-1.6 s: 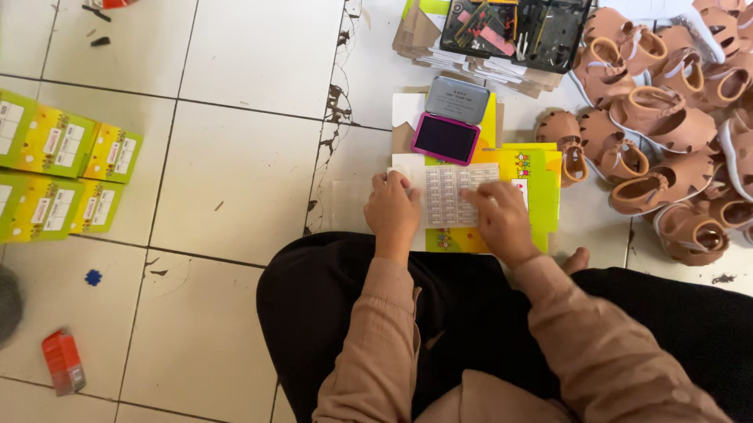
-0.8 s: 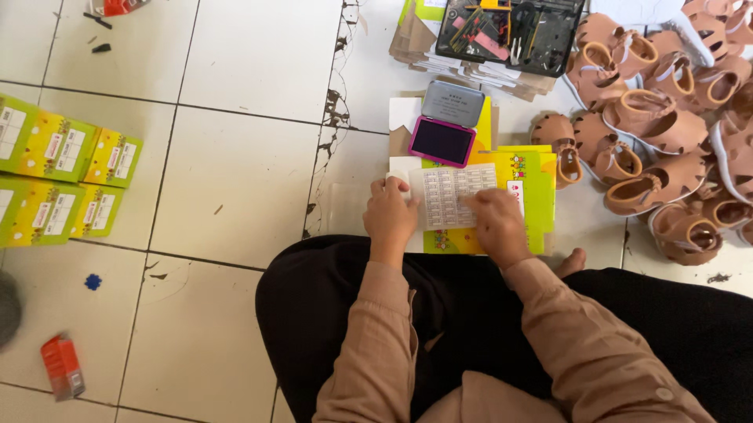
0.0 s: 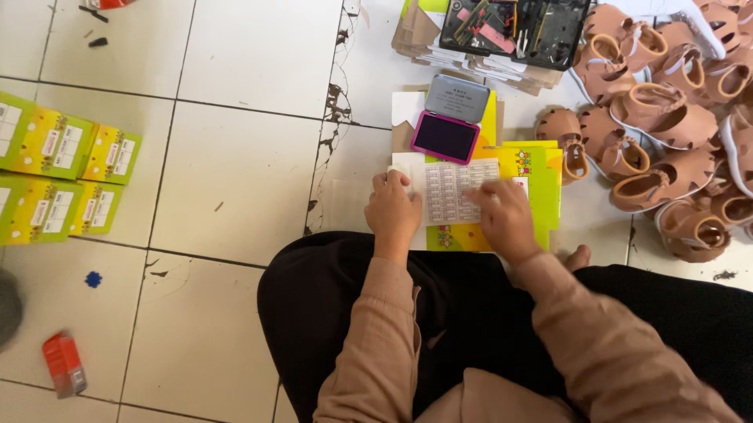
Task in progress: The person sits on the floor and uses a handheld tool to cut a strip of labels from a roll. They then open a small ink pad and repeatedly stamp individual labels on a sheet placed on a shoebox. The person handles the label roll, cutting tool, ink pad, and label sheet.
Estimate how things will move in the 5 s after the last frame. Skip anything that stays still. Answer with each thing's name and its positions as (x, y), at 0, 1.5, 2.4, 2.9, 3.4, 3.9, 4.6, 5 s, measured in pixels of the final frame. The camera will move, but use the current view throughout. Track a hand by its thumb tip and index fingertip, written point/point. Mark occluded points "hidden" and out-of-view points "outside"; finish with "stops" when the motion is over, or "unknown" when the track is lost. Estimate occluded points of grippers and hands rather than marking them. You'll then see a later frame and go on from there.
white label sheet strip: (445, 192) (443, 192) (443, 192) (443, 191) (445, 192) (436, 199) (417, 197) (413, 199)
small yellow stick stamp: (472, 194) (475, 140) (474, 210) (474, 215) (524, 188) (518, 181) (467, 140) (456, 144)
left hand: (418, 197)/(404, 184) (418, 196)/(403, 185) (417, 197)/(403, 185) (416, 196)/(404, 185) (416, 197)/(403, 185) (421, 220)/(419, 204) (466, 251)/(457, 203) (464, 242)/(461, 203)
right hand: (484, 201)/(469, 193) (491, 153)/(480, 134) (484, 219)/(468, 209) (481, 220)/(466, 214) (533, 193)/(533, 180) (526, 188)/(527, 173) (476, 153)/(465, 138) (467, 155)/(453, 140)

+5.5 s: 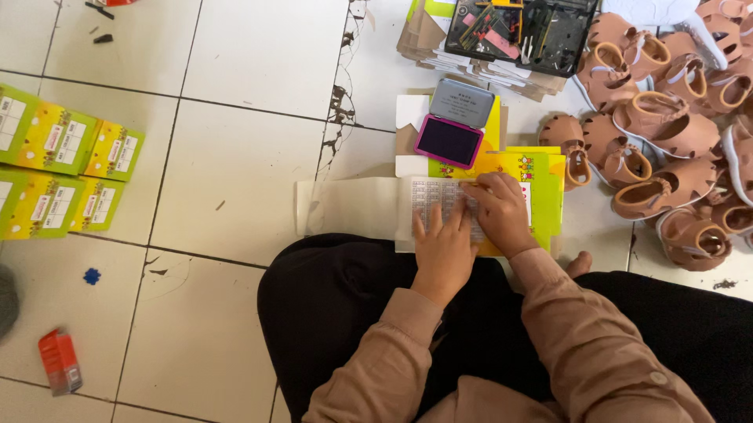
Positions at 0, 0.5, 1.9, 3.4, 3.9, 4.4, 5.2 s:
small yellow stick stamp: (467, 184) (466, 181) (477, 159) (470, 148) (470, 196) (464, 196) (465, 169)
left hand: (475, 249)/(466, 208) (472, 256)/(467, 219) (466, 242)/(468, 214) (466, 247)/(468, 217) (464, 248)/(463, 214) (463, 250)/(464, 217) (461, 258)/(460, 221)
right hand: (479, 196)/(465, 185) (480, 190)/(466, 180) (487, 174)/(472, 157) (477, 157)/(466, 144) (478, 205)/(464, 195) (468, 208)/(459, 198) (477, 182)/(462, 169)

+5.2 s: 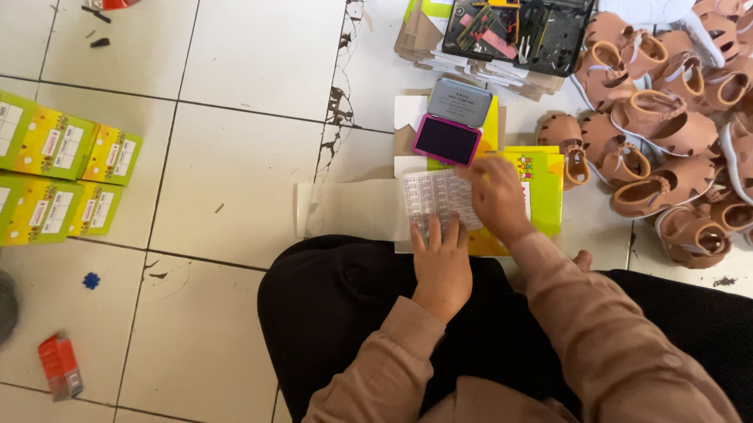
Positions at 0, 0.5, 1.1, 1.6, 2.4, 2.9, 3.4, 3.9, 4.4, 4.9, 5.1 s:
small yellow stick stamp: (464, 169) (461, 203) (469, 150) (463, 206) (467, 152) (464, 214) (470, 152) (466, 220) (464, 218) (496, 181) (481, 150)
left hand: (460, 258)/(459, 221) (460, 256)/(458, 222) (459, 260)/(458, 225) (460, 257)/(458, 224) (460, 263)/(458, 233) (463, 268)/(457, 228) (461, 268)/(458, 242) (462, 269)/(459, 247) (463, 268)/(463, 252) (477, 246)/(472, 214) (472, 241)/(474, 221)
right hand: (476, 182)/(461, 170) (468, 215)/(457, 204) (478, 161)/(465, 148) (470, 218)/(458, 207) (477, 167)/(464, 154) (468, 224)/(457, 213) (480, 173)/(466, 157) (475, 231)/(462, 219) (471, 231)/(458, 217) (508, 186)/(500, 172) (490, 168)/(476, 147)

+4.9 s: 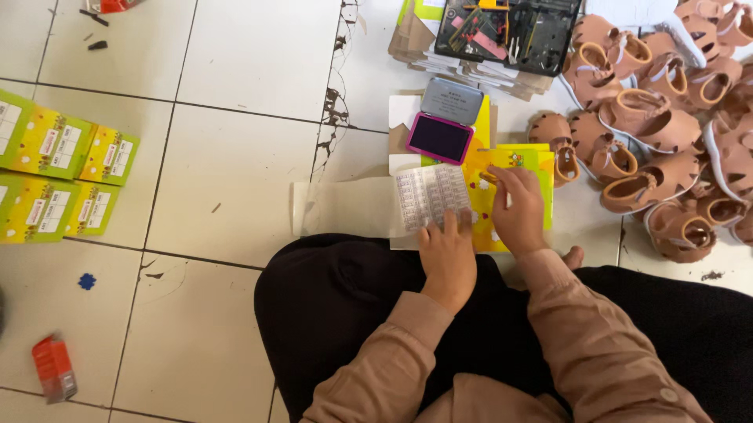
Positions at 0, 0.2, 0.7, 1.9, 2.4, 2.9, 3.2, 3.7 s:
small yellow stick stamp: (488, 177) (473, 148) (456, 145) (460, 145) (462, 188) (468, 180) (460, 147) (464, 192)
right hand: (500, 182)/(492, 168) (483, 165)/(469, 145) (463, 156)/(450, 143) (470, 152)/(456, 141) (473, 200)/(460, 189) (472, 190)/(459, 181) (471, 153)/(456, 141) (474, 204)/(461, 193)

